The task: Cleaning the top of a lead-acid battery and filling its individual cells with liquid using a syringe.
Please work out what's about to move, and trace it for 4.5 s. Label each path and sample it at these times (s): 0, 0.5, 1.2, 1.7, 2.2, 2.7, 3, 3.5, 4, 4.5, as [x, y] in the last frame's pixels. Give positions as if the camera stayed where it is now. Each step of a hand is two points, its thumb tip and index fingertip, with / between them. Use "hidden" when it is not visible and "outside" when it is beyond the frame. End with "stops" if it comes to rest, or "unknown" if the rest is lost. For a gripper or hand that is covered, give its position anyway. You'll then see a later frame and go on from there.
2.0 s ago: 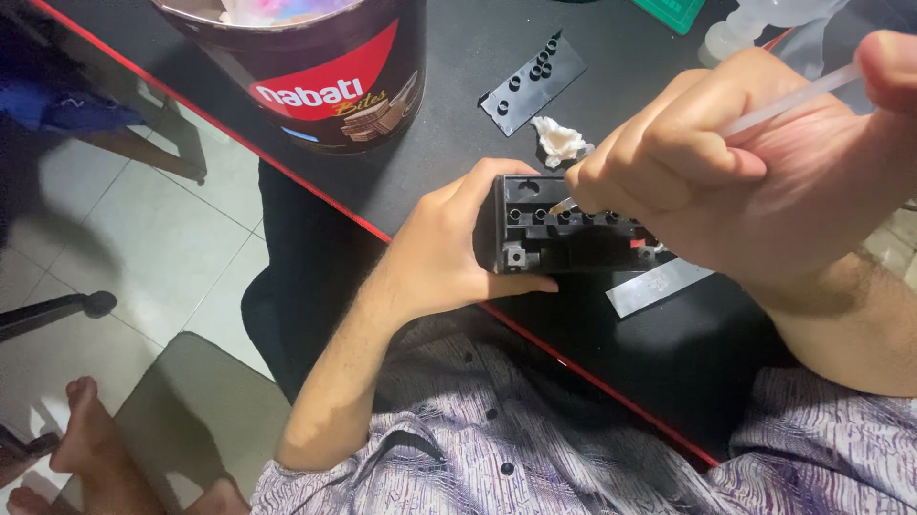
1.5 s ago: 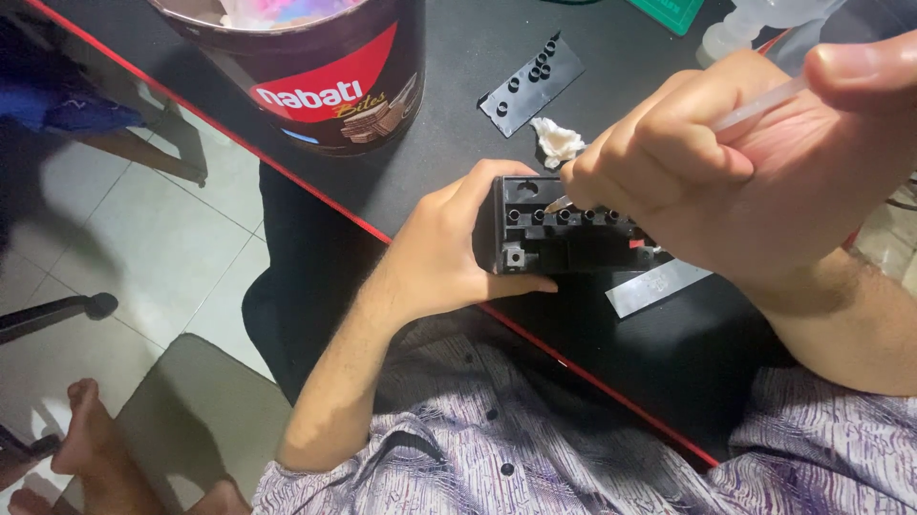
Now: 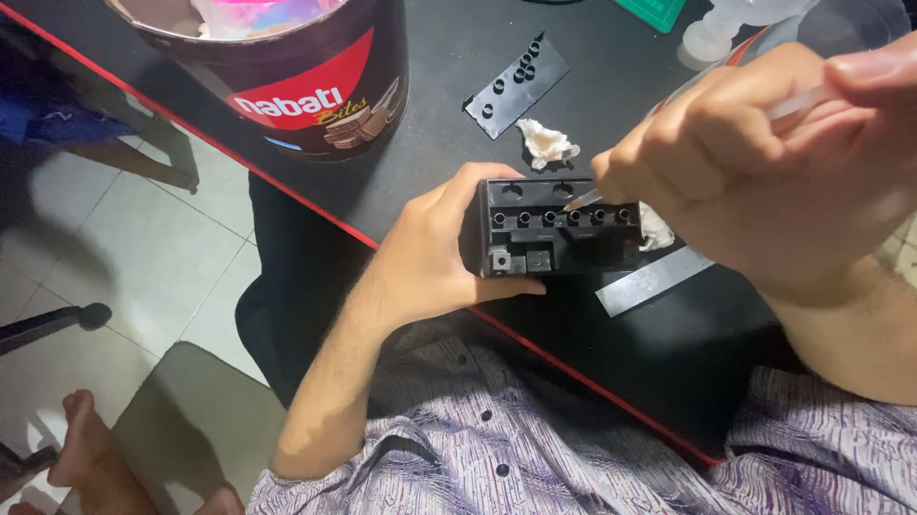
clear plastic syringe: [699, 147] [729, 145] [701, 166] [745, 165] [729, 174] [733, 174] [772, 176] [758, 179] [744, 185] [809, 181]
left hand: [543, 293]/[518, 184] [543, 291]/[519, 184] [543, 292]/[519, 183] [542, 293]/[519, 185] [543, 294]/[519, 184] [542, 294]/[519, 184] [544, 294]/[519, 184] [543, 293]/[518, 185] [543, 294]/[518, 186] [547, 313]/[524, 172]
right hand: [828, 72]/[787, 136] [865, 81]/[819, 140] [830, 111]/[807, 148] [876, 116]/[863, 156] [845, 132]/[816, 179] [862, 143]/[819, 177] [903, 152]/[858, 180] [881, 145]/[834, 176] [859, 153]/[824, 173] outside/[900, 176]

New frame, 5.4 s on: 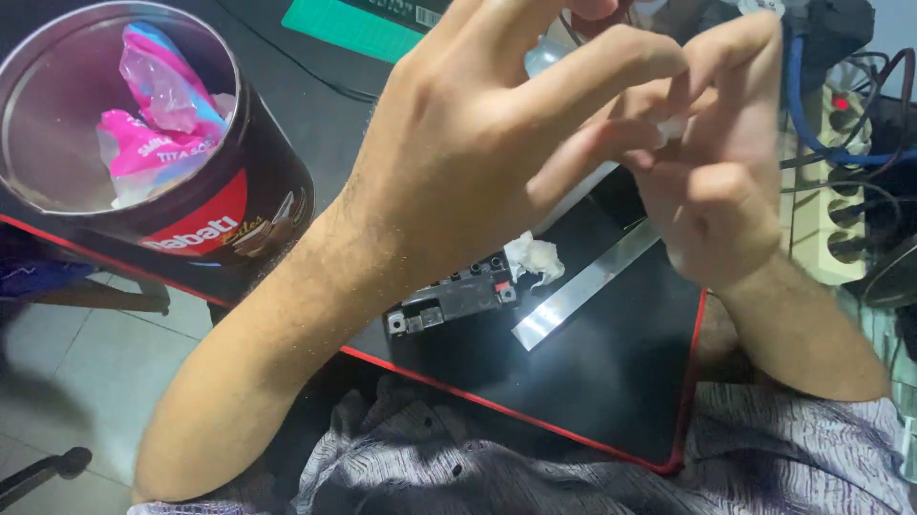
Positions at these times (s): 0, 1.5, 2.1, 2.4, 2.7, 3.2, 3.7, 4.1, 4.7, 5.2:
clear plastic syringe: [665, 130] [619, 131] [627, 134] [628, 131] [622, 138] [618, 142] [626, 135] stops
left hand: [655, 87]/[655, 79] [651, 92]/[606, 165] [659, 141]/[622, 158] [674, 154]/[629, 152] [680, 161]/[630, 156] [697, 176]/[634, 162] [692, 160]/[652, 178] [668, 159]/[628, 166] [668, 178]/[637, 193] [679, 178]/[650, 203]
right hand: [663, 179]/[690, 93] [613, 160]/[621, 168] [608, 152]/[614, 140] [629, 147]/[674, 93] [616, 153]/[689, 89] [605, 162]/[670, 103] [617, 153]/[675, 97] [602, 158]/[657, 96] [616, 154]/[703, 92] [616, 155]/[694, 97]

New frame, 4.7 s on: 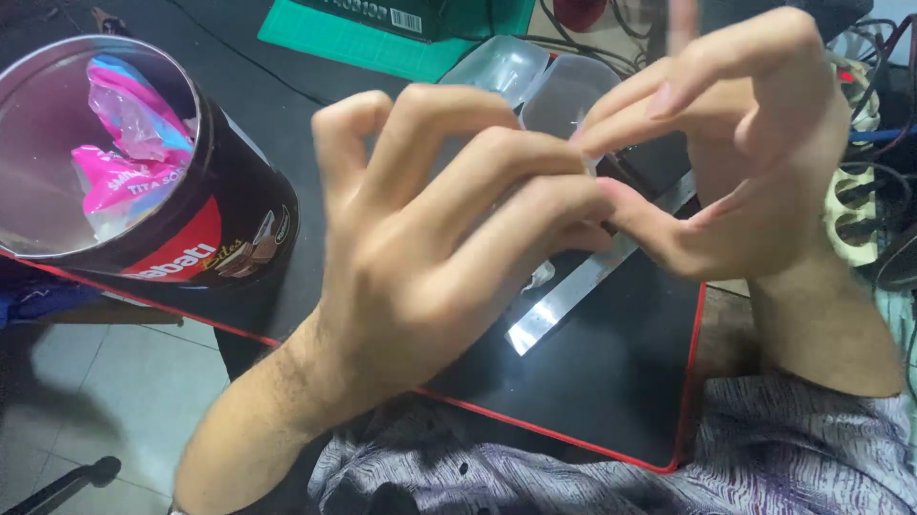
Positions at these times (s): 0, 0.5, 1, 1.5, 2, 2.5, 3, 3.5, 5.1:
clear plastic syringe: [585, 152] [585, 150] [578, 156] [595, 183] [643, 147] [657, 149] [646, 151] [641, 137] hidden
left hand: [619, 200]/[592, 214] [626, 204]/[605, 226] [628, 199]/[604, 220] [613, 230]/[620, 156] [650, 120]/[649, 130] [655, 77]/[653, 134] [648, 97]/[648, 162] [505, 243]/[389, 269] [441, 353]/[396, 270]
right hand: [588, 163]/[667, 98] [588, 163]/[660, 103] [581, 153]/[631, 104] [597, 145]/[640, 95] [613, 149]/[672, 66] [617, 145]/[675, 74] [604, 160]/[657, 97] [613, 134]/[678, 69] unknown

